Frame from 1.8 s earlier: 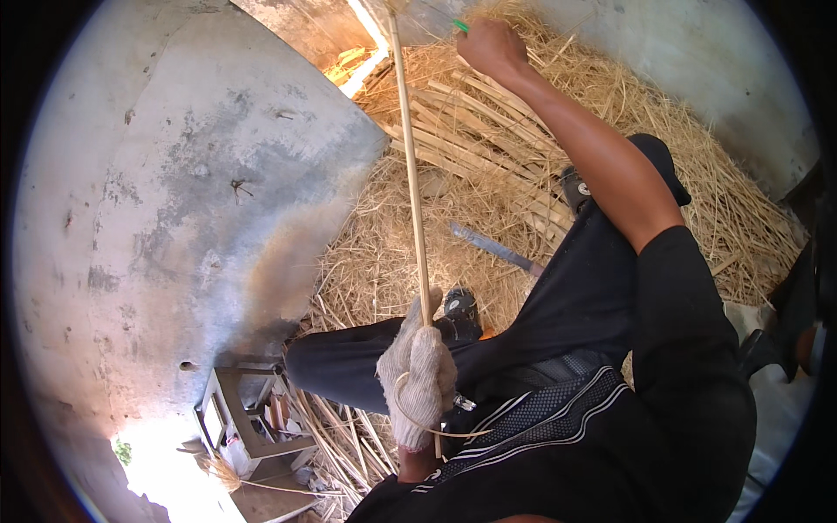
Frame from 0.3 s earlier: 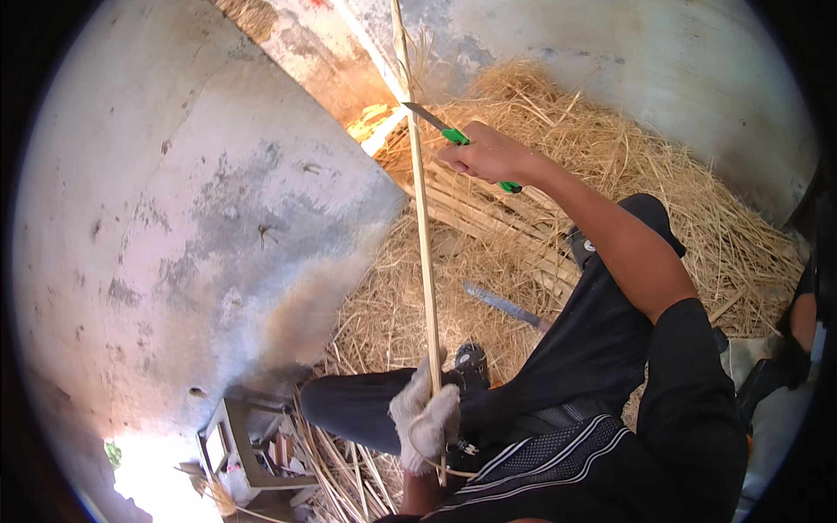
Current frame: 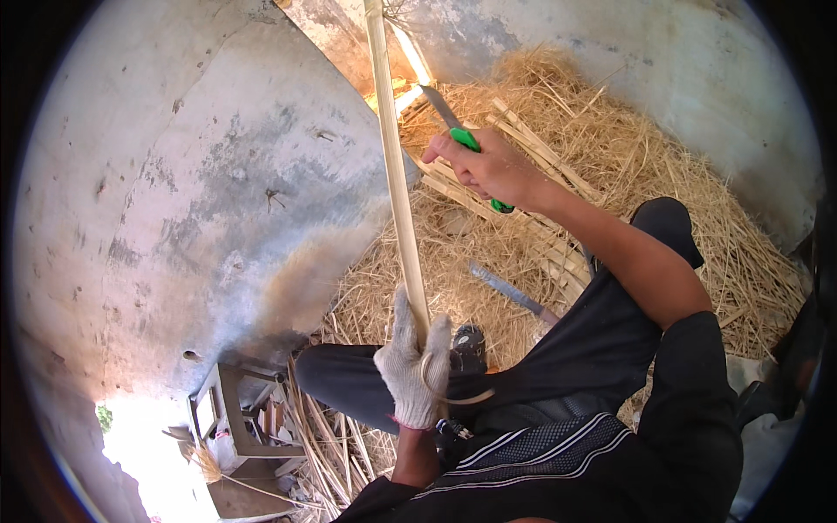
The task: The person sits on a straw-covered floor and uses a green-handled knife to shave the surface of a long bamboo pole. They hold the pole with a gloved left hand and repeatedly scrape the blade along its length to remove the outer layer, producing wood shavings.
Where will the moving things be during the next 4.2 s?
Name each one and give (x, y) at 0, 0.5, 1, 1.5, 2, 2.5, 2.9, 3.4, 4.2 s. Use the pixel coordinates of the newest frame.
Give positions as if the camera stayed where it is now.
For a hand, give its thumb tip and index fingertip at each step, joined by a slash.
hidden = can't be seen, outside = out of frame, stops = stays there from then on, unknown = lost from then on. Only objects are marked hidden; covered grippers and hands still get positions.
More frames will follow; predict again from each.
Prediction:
long bamboo strip: (396, 177) (420, 162) (483, 202) (482, 183) (468, 173) (409, 118) (414, 116) (381, 119) (382, 125)
green-handled utility knife: (464, 140) (484, 119) (510, 121) (512, 87) (492, 100) (455, 195) (461, 158) (433, 202) (454, 173)
left hand: (435, 321)/(399, 291) (435, 314)/(408, 278) (496, 328)/(497, 307) (496, 317)/(489, 305) (482, 296)/(485, 293) (434, 254)/(462, 251) (439, 259)/(463, 257) (425, 284)/(444, 290) (399, 300)/(437, 311)
right hand: (437, 141)/(448, 172) (453, 109)/(451, 144) (473, 89)/(483, 112) (479, 87)/(483, 112) (461, 99)/(477, 127) (451, 170)/(464, 176) (462, 151)/(472, 155) (428, 179)/(442, 181) (440, 156)/(458, 168)

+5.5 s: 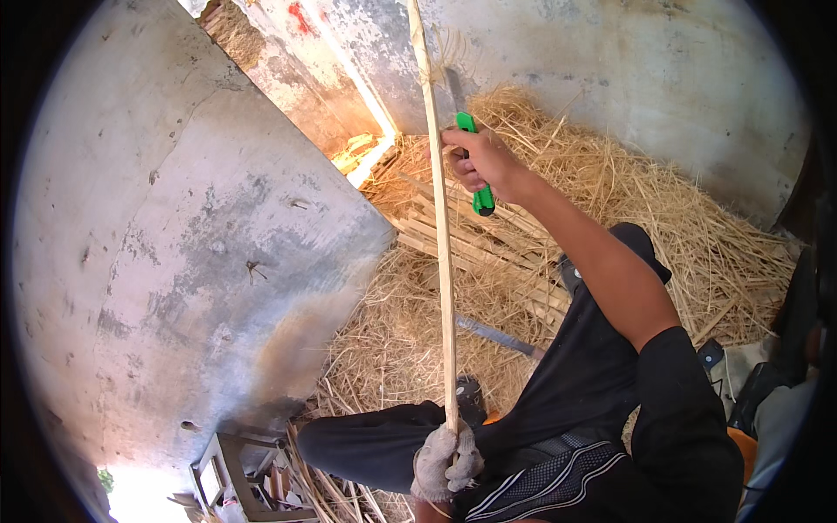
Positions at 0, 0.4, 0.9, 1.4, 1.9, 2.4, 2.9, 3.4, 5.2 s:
long bamboo strip: (442, 229) (446, 229) (377, 295) (344, 321) (279, 344) (297, 271) (315, 231) (315, 238) (321, 245)
green-handled utility knife: (468, 133) (476, 131) (438, 158) (411, 192) (379, 272) (503, 361) stops
long steel machete: (501, 339) (501, 339) (501, 339) (501, 339) (501, 339) (501, 337) (506, 338) (472, 243) (426, 286)
left hand: (443, 432)/(464, 446) (455, 425)/(457, 417) outside/(313, 459) (345, 481)/(296, 436) (193, 419)/(194, 406) (200, 245)/(203, 246) (225, 195)/(221, 192) (217, 169)/(221, 173) (208, 198)/(220, 198)
right hand: (443, 134)/(436, 154) (447, 122)/(435, 143) (418, 154)/(430, 170) (393, 187)/(405, 196) (364, 265)/(379, 280) (532, 354)/(533, 338) (539, 353)/(548, 347) (500, 265)/(528, 254) (445, 312)/(462, 317)

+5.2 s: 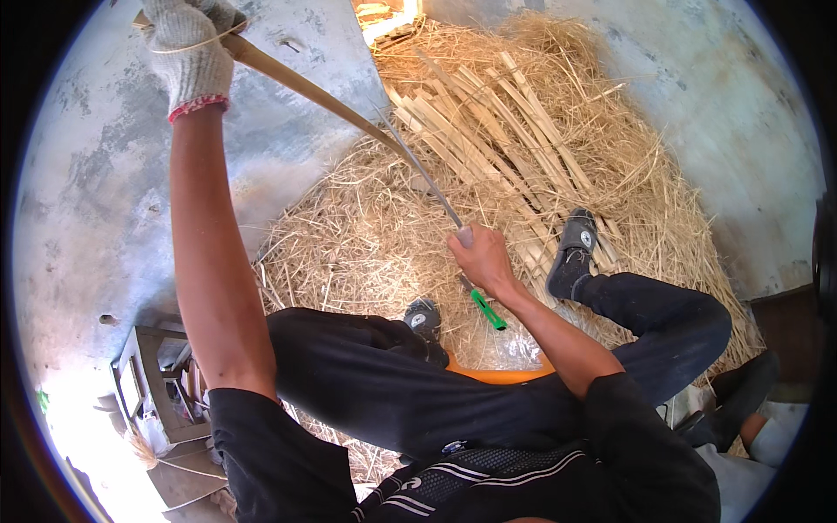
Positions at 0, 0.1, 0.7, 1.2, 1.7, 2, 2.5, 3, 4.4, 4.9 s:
long bamboo strip: (318, 95) (313, 97) (326, 93) (319, 104) (336, 97) (321, 98) (325, 115) (318, 105) (338, 85) (339, 102)
long steel machete: (438, 194) (412, 172) (440, 186) (455, 210) (440, 161) (431, 197) (434, 198) (428, 184) (445, 179) (440, 215)
left hand: outside/(186, 0) (150, 6)/(175, 9) unknown
right hand: (450, 233)/(466, 245) (437, 234)/(451, 238) (452, 231)/(460, 248) (463, 241)/(474, 244) (445, 217)/(456, 240) (435, 224)/(452, 239) (448, 238)/(463, 237) (457, 216)/(464, 238) (459, 188)/(474, 219) (439, 216)/(452, 234)

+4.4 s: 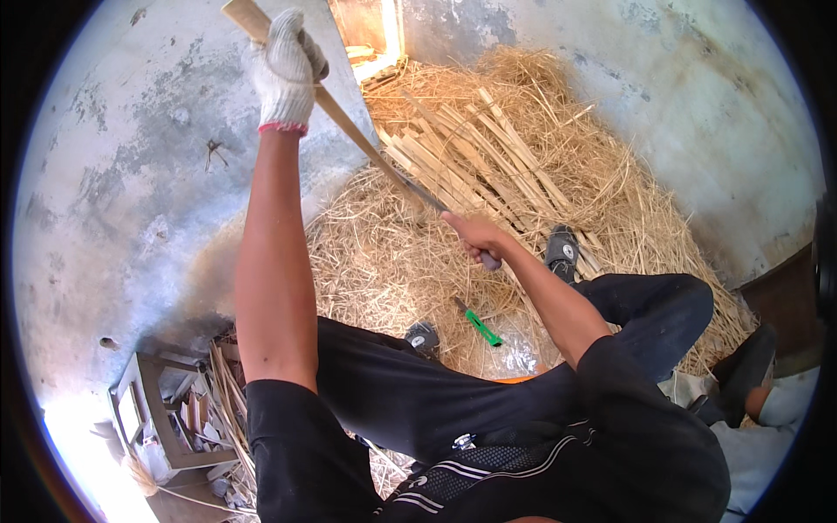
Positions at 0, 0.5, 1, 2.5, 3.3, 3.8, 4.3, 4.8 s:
long bamboo strip: (347, 124) (346, 139) (363, 117) (365, 130) (375, 125) (354, 133) (395, 118) (406, 120)
long steel machete: (434, 204) (432, 236) (444, 218) (435, 227) (453, 231) (479, 117) (453, 221) (463, 125)
left hand: (299, 11)/(290, 41) (272, 18)/(282, 40) (297, 8)/(302, 32) (287, 5)/(298, 26) outside/(296, 22) (264, 16)/(260, 33) outside/(350, 7) outside/(378, 3)
right hand: (446, 214)/(461, 241) (430, 240)/(443, 257) (449, 242)/(462, 257) (448, 273)/(448, 273) (460, 282)/(467, 283) (442, 204)/(451, 208) (467, 275)/(472, 273) (453, 193)/(460, 202)

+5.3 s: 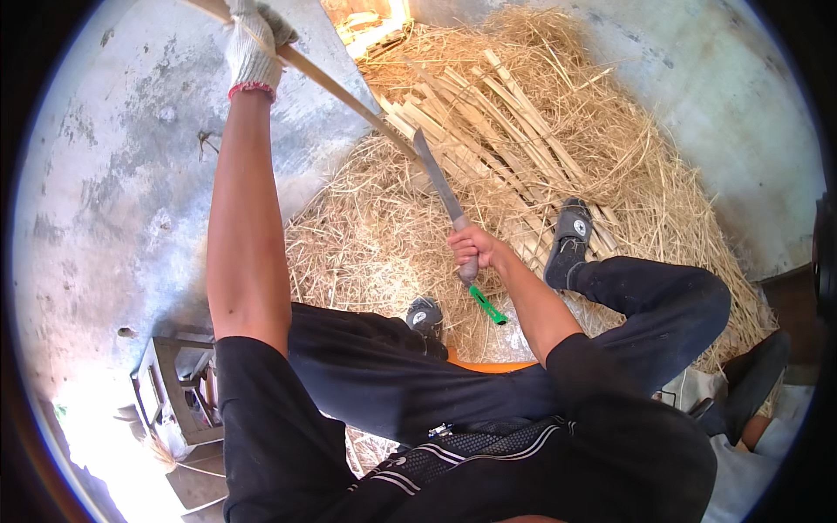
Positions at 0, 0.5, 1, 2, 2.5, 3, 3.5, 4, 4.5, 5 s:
long bamboo strip: (343, 95) (348, 111) (341, 101) (347, 104) (350, 105) (354, 103) (345, 106) (347, 113) (348, 120) (332, 120)
long steel machete: (445, 194) (420, 121) (438, 188) (434, 189) (431, 130) (452, 220) (437, 195) (445, 217) (437, 173) (452, 235)
left hand: outside/(259, 18) outside/(246, 33) outside/(283, 23) (277, 15)/(290, 27) (259, 6)/(286, 20) (275, 1)/(291, 14) (268, 8)/(278, 21) outside/(276, 16) (247, 10)/(269, 26) (231, 23)/(253, 32)
right hand: (448, 238)/(455, 243) (427, 198)/(434, 209) (442, 231)/(449, 235) (436, 231)/(441, 241) (431, 205)/(432, 205) (464, 243)/(471, 243) (436, 230)/(445, 236) (455, 252)/(462, 250) (455, 224)/(461, 222) (463, 275)/(468, 274)

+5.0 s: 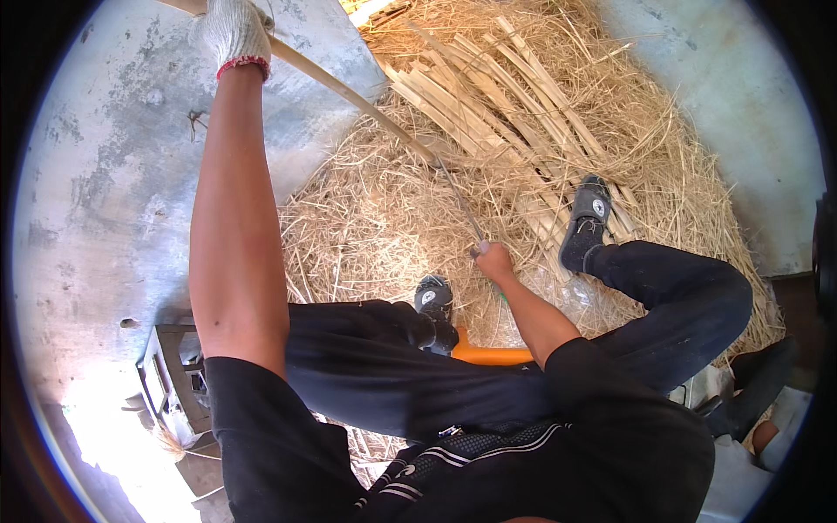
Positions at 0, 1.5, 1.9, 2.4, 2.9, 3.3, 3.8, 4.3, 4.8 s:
long bamboo strip: (335, 85) (307, 99) (302, 98) (313, 122) (292, 143) (296, 131) (294, 115) (309, 112) (293, 125)
long steel machete: (466, 209) (424, 180) (424, 185) (408, 175) (381, 158) (412, 176) (453, 196) (432, 182) (425, 181)
left hand: outside (198, 46)/(191, 49) (187, 53)/(182, 53) (189, 59)/(185, 88) (180, 106)/(173, 137) (184, 86)/(180, 116) (194, 62)/(186, 95) (198, 67)/(188, 94) (197, 78)/(188, 104)
right hand: (476, 252)/(482, 251) (427, 202)/(438, 224) (414, 189)/(421, 218) (404, 181)/(409, 206) (395, 195)/(398, 206) (413, 190)/(420, 204) (451, 208)/(459, 221) (422, 198)/(434, 218) (424, 195)/(436, 216)

